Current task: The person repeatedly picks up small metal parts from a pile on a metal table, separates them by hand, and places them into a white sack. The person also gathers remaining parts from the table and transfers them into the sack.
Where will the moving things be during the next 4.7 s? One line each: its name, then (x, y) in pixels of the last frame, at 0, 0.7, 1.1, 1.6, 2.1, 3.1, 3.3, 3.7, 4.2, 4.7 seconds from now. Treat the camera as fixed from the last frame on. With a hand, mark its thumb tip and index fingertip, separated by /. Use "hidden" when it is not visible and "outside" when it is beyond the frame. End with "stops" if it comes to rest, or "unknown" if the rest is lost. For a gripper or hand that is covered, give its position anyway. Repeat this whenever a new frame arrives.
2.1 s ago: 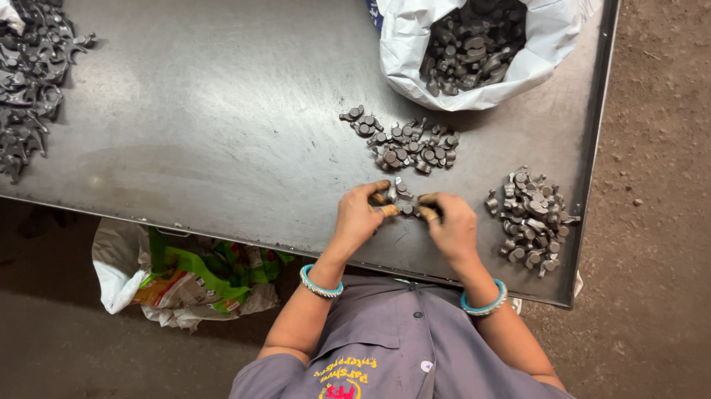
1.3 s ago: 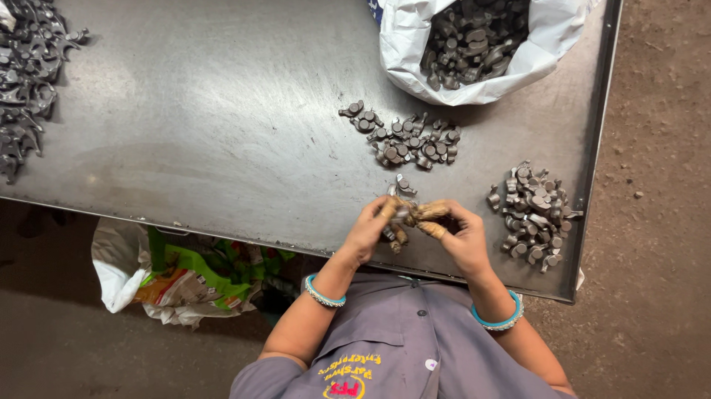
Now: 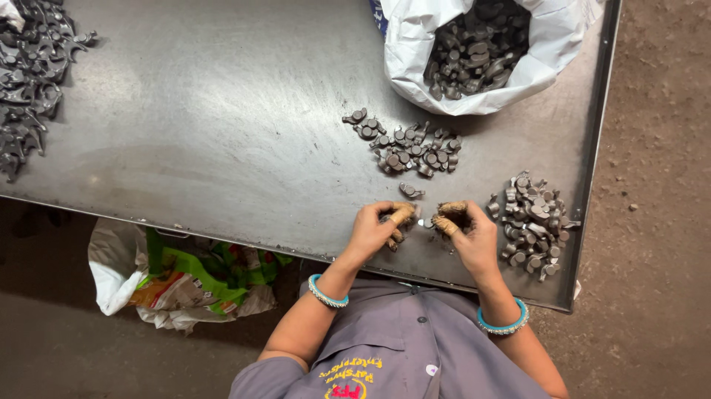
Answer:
handful of small metal parts: (400, 222) (385, 217) (401, 223) (379, 209) (406, 213) hidden hidden hidden hidden hidden
small grey metal part: hidden hidden hidden hidden (287, 155) (287, 155) (292, 155) (319, 189) hidden hidden
small grey metal part: hidden hidden hidden hidden (322, 199) (322, 199) (322, 199) (327, 195) (389, 220) hidden
left hand: (406, 211)/(411, 207) (384, 191)/(398, 191) (393, 194)/(416, 198) (372, 187)/(390, 184) (394, 193)/(401, 187) (338, 132)/(346, 102) (287, 156)/(300, 130) (323, 185)/(325, 174) (384, 199)/(380, 179) (388, 231)/(374, 214)
right hand: (437, 220)/(442, 211) (437, 191)/(433, 178) (432, 210)/(430, 193) (433, 211)/(437, 196) (434, 196)/(421, 192) (428, 165)/(430, 149) (353, 147)/(350, 111) (371, 171)/(362, 145) (418, 209)/(405, 190) (401, 196)/(395, 183)

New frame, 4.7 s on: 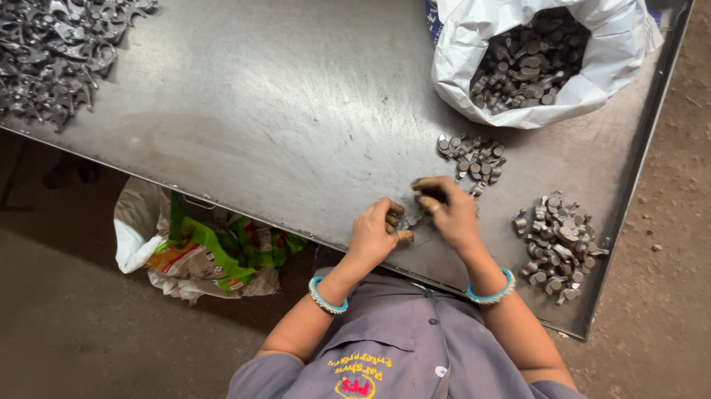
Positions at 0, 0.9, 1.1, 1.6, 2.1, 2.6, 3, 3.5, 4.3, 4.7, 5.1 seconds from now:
small grey metal part: hidden hidden hidden hidden (459, 232) (455, 234) (468, 246) (475, 251) (470, 254) (466, 251) (453, 243)
handful of small metal parts: hidden (448, 230) (444, 238) (416, 246) (401, 221) (405, 224) (404, 226) (403, 226) (402, 227) (417, 238) (426, 239)
left hand: (406, 233)/(395, 213) (436, 239)/(436, 227) (434, 237)/(436, 233) (420, 223)/(431, 234) (405, 209)/(409, 208) (413, 213)/(416, 210) (410, 216)/(416, 212) (408, 217)/(413, 213) (407, 218)/(412, 214) (434, 235)/(438, 231) (440, 228)/(443, 230)
right hand: (424, 199)/(420, 186) (469, 235)/(463, 221) (467, 237)/(462, 227) (445, 254)/(456, 243) (455, 242)/(470, 226) (444, 241)/(465, 222) (469, 250)/(479, 234) (489, 261)/(477, 243) (461, 263)/(488, 247) (456, 255)/(492, 233) (451, 253)/(481, 229)

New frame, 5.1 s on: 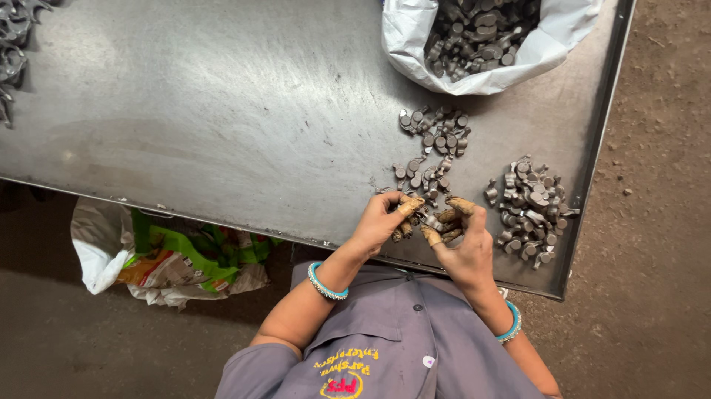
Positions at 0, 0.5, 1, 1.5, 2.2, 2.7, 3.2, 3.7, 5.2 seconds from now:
small grey metal part: (430, 219) (430, 221) (533, 223) hidden hidden hidden hidden hidden hidden
handful of small metal parts: (403, 217) (404, 219) (356, 193) (368, 194) (388, 223) (375, 199) (390, 222) (394, 230) (387, 212)
left hand: (415, 205)/(420, 206) (410, 204)/(417, 210) (375, 194)/(372, 170) (383, 195)/(379, 183) (403, 210)/(407, 216) (374, 178)/(381, 184) (412, 223)/(406, 213) (401, 209)/(411, 212) (402, 206)/(405, 175)
right hand: (428, 230)/(455, 202) (429, 231)/(456, 204) (528, 224)/(543, 214) (463, 203)/(472, 193) (426, 216)/(424, 198) (418, 209)/(400, 194) (434, 217)/(436, 197) (435, 210)/(430, 207) (456, 206)/(448, 199)

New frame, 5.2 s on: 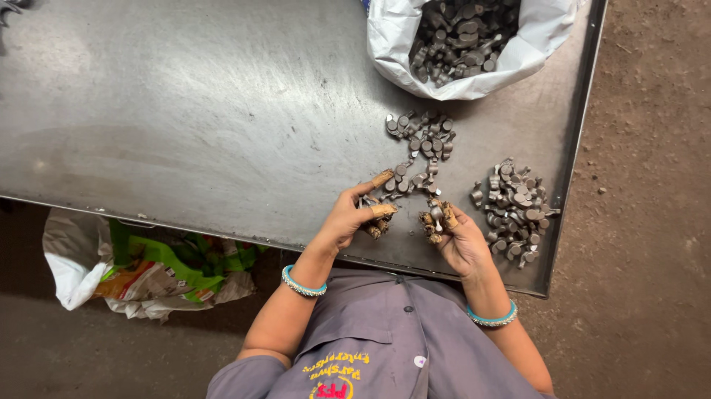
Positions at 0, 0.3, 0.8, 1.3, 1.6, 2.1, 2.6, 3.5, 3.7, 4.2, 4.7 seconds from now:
handful of small metal parts: (375, 216) (381, 219) (378, 222) (376, 229) (386, 232) (372, 229) (386, 229) (383, 206) (384, 217) (425, 146) hidden
left hand: (390, 210)/(392, 179) (391, 211)/(396, 200) (371, 194)/(393, 208) (378, 206)/(396, 209) (383, 203)/(405, 216) (372, 200)/(390, 214) (382, 201)/(406, 209) (380, 177)/(408, 186) (380, 187)/(400, 200) (420, 97)/(455, 120) (429, 148)/(435, 114)
right hand: (443, 209)/(435, 201) (447, 208)/(436, 203) (430, 196)/(444, 171) (440, 216)/(444, 202) (425, 204)/(426, 189) (424, 206)/(432, 189) (420, 218)/(415, 208) (434, 215)/(433, 191) (418, 220)/(409, 194) (496, 221)/(498, 207) (445, 180)/(452, 152)

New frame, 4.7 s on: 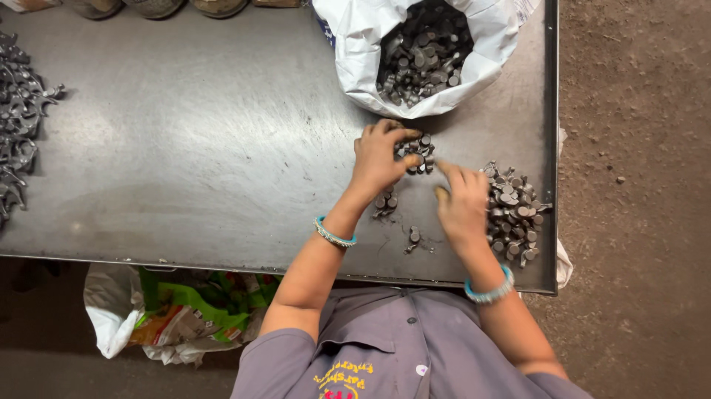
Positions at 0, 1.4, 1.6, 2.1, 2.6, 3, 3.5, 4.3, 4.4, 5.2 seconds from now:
handful of small metal parts: hidden (406, 240) (397, 244) (368, 224) (375, 228) (389, 241) (363, 231) (378, 234) (393, 240) (387, 240)
left hand: (418, 162)/(418, 130) (394, 233)/(396, 230) (387, 226)/(396, 227) (385, 221)/(370, 211) (387, 215)/(377, 212) (379, 211)/(400, 222) (378, 220)/(374, 205) (383, 221)/(389, 216) (384, 218)/(396, 219) (390, 226)/(396, 222)
right hand: (439, 191)/(439, 163) (424, 233)/(419, 223) (420, 243)/(415, 230) (427, 246)/(419, 232) (451, 217)/(439, 205) (421, 231)/(413, 212) (423, 248)/(415, 224) (445, 221)/(433, 215) (424, 226)/(419, 218) (441, 230)/(444, 211)

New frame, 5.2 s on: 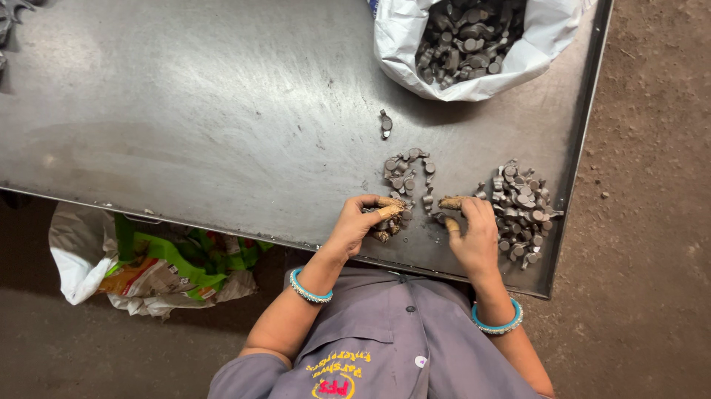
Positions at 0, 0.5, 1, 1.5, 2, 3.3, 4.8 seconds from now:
left hand: (392, 209)/(398, 205) (401, 223)/(403, 209) (401, 216)/(403, 218) (381, 194)/(393, 209) (376, 195)/(385, 196) (383, 189)/(406, 198) (368, 186)/(396, 194)
right hand: (443, 221)/(450, 202) (437, 209)/(439, 199) (433, 211)/(431, 201) (429, 218)/(428, 202) (426, 207)/(428, 189) (423, 171)/(431, 148) (420, 164)/(403, 141)

